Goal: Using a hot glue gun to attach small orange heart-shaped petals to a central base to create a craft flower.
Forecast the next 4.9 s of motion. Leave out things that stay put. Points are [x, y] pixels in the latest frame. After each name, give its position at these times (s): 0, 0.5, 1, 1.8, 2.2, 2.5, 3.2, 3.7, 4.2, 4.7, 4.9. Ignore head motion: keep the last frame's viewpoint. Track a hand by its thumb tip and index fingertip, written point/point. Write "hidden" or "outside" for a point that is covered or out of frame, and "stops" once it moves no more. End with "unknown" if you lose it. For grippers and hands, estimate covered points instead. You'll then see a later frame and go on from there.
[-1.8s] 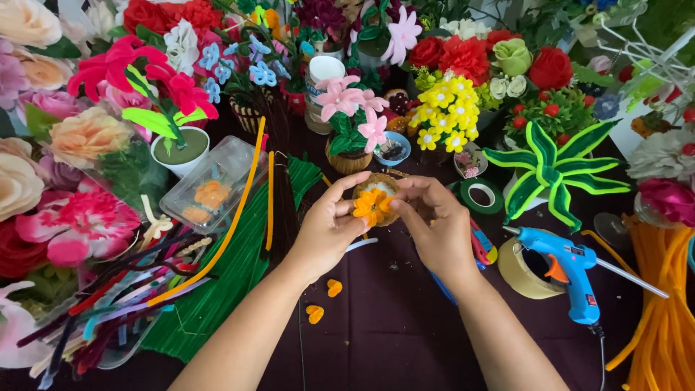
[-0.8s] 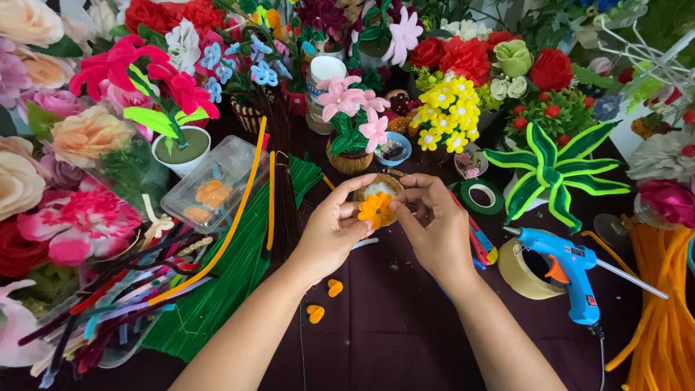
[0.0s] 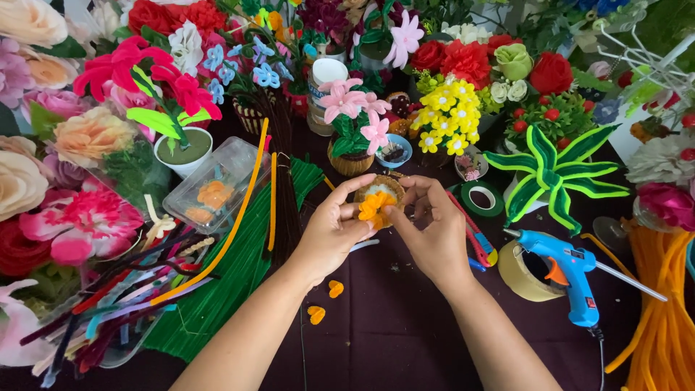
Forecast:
orange pipe-cleaner flower: [376, 209] [372, 198] [377, 208] [370, 207] [380, 203] [380, 205] [386, 194] [375, 212] [367, 225] stops
left hand: [374, 226]/[375, 174] [371, 217]/[363, 167] [369, 202]/[367, 174] [380, 216]/[373, 173] [320, 175]/[361, 180] [313, 183]/[367, 186] [309, 191]/[358, 209] [367, 209]/[365, 173] [372, 221]/[371, 183] stops
right hand: [390, 207]/[402, 186] [385, 209]/[389, 188] [394, 212]/[398, 183] [392, 216]/[396, 186] [401, 209]/[406, 177] [399, 211]/[406, 177] [409, 203]/[416, 174] [392, 216]/[399, 181] [385, 230]/[388, 190] stops

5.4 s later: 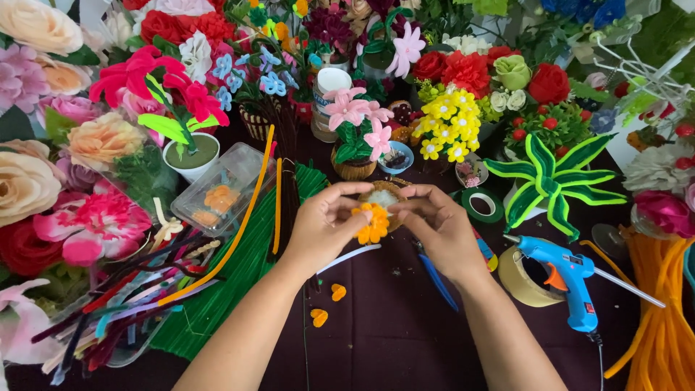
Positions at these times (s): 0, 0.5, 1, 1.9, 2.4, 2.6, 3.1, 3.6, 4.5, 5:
orange pipe-cleaner flower: [371, 222] [355, 201] [354, 199] [368, 206] [372, 209] [372, 209] [375, 212] [378, 217] [378, 219] [369, 205]
orange heart-shaped petal: [338, 292] [335, 292] [339, 285] [384, 206] [385, 207] [385, 207] [387, 208] hidden hidden hidden
left hand: [372, 218]/[371, 187] [352, 194]/[348, 168] [352, 195]/[347, 168] [367, 204]/[362, 174] [371, 206]/[366, 177] [371, 206]/[365, 177] [375, 208]/[369, 179] [379, 213]/[375, 184] [380, 210]/[380, 192] [364, 199]/[363, 182]
right hand: [395, 216]/[394, 196] [339, 289]/[334, 277] [343, 284]/[333, 280] [384, 209]/[387, 207] [383, 210]/[386, 210] [384, 211]/[385, 212] [383, 214]/[394, 205] [384, 213]/[392, 199] [384, 213]/[390, 200] [504, 217]/[498, 204]

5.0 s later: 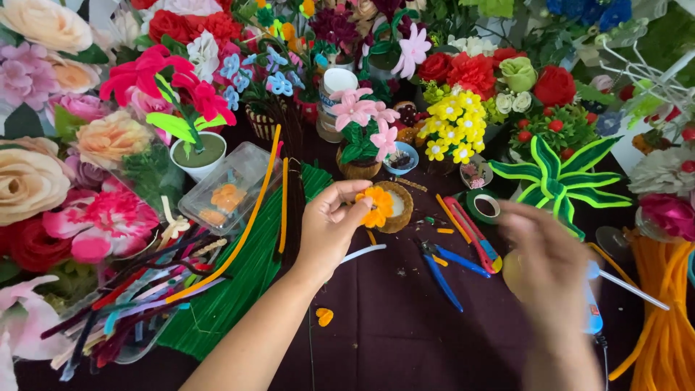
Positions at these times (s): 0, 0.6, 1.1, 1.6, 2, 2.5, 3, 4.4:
blue hot glue gun: [592, 299] [570, 268] [581, 277] [441, 253] [435, 251] [436, 252] stops
left hand: [370, 200]/[369, 183] [366, 196]/[371, 189] [362, 194]/[369, 180] [377, 209]/[372, 179] stops
right hand: [510, 220]/[503, 206] [580, 281]/[576, 310] [573, 305]/[565, 279] [429, 280]/[437, 247] [421, 277]/[434, 246] [421, 278]/[440, 248] [424, 283]/[448, 247] [426, 283]/[448, 247]

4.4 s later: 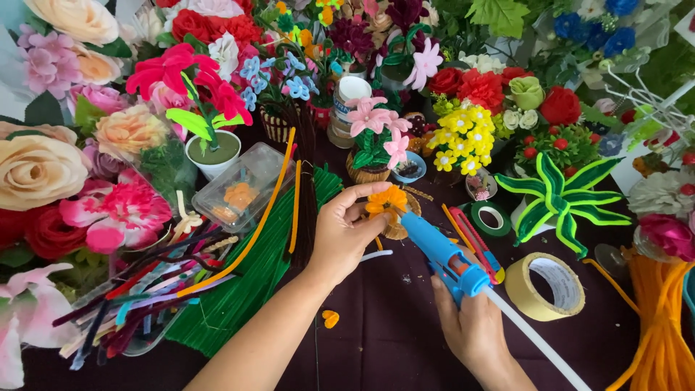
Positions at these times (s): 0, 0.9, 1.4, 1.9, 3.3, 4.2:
orange pipe-cleaner flower: [387, 202] [387, 203] [388, 204] [387, 206] [383, 203] [375, 194]
blue hot glue gun: [451, 260] [461, 254] [470, 247] [467, 245] [558, 283] [560, 285]
left hand: [393, 216]/[389, 185] [390, 217]/[390, 186] [391, 219]/[389, 185] [392, 222]/[390, 188] [388, 214]/[382, 183] [380, 209]/[373, 176]
right hand: [433, 289]/[457, 255] [446, 277]/[444, 263] [459, 269]/[447, 266] [457, 264]/[443, 267] [560, 291]/[565, 312] [326, 320]/[320, 310]

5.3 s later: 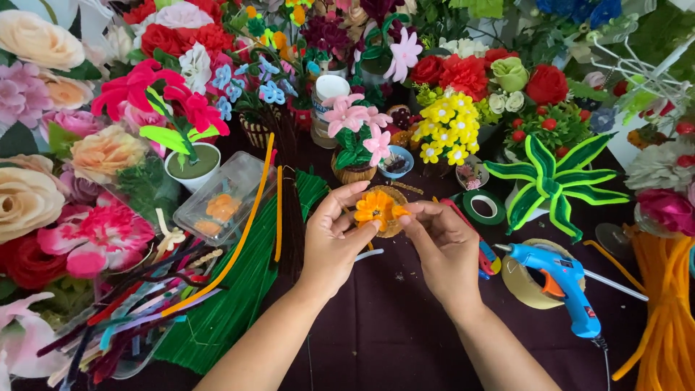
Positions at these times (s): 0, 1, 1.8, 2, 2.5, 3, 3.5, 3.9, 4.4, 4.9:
orange pipe-cleaner flower: [375, 210] [380, 214] [383, 217] [384, 216] [380, 228] [383, 227] [391, 224] [382, 224] [385, 214] [384, 215]
left hand: [378, 224]/[364, 182] [383, 228]/[371, 184] [388, 233]/[375, 184] [388, 232]/[376, 186] [385, 225]/[373, 187] [387, 226]/[372, 184] [383, 224]/[375, 186] [375, 211]/[371, 186] [382, 221]/[369, 178] [391, 225]/[374, 182]
right hand: [399, 218]/[404, 205] [395, 220]/[410, 206] [394, 222]/[409, 196] [395, 223]/[410, 195] [387, 231]/[405, 198] [385, 231]/[406, 196] [398, 226]/[417, 196] [395, 233]/[415, 207] [390, 223]/[399, 198] [385, 227]/[397, 201]

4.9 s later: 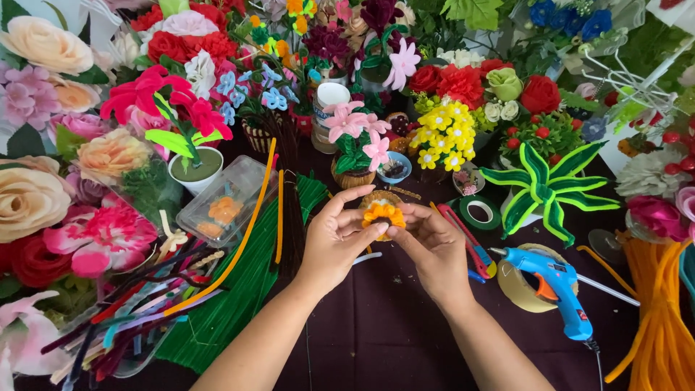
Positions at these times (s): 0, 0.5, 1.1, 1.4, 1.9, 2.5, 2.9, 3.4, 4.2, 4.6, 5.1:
orange pipe-cleaner flower: [383, 218] [383, 220] [382, 223] [380, 224] [382, 228] [373, 219] [367, 215] [362, 212] [379, 216] stops
left hand: [389, 228]/[374, 186] [333, 192]/[351, 198] [384, 232]/[368, 188] [381, 231]/[369, 186] [383, 235]/[372, 186] [374, 223]/[359, 182] [370, 219]/[356, 182] [369, 214]/[364, 191] [356, 203]/[368, 203] [363, 214]/[372, 203] [367, 216]/[373, 204]
right hand: [383, 230]/[396, 204] [392, 226]/[404, 200] [433, 206]/[412, 209] [430, 209]/[426, 196] [409, 235]/[383, 211] [420, 234]/[395, 211] [408, 241]/[384, 226] [380, 241]/[379, 234] [378, 234]/[406, 214] stops

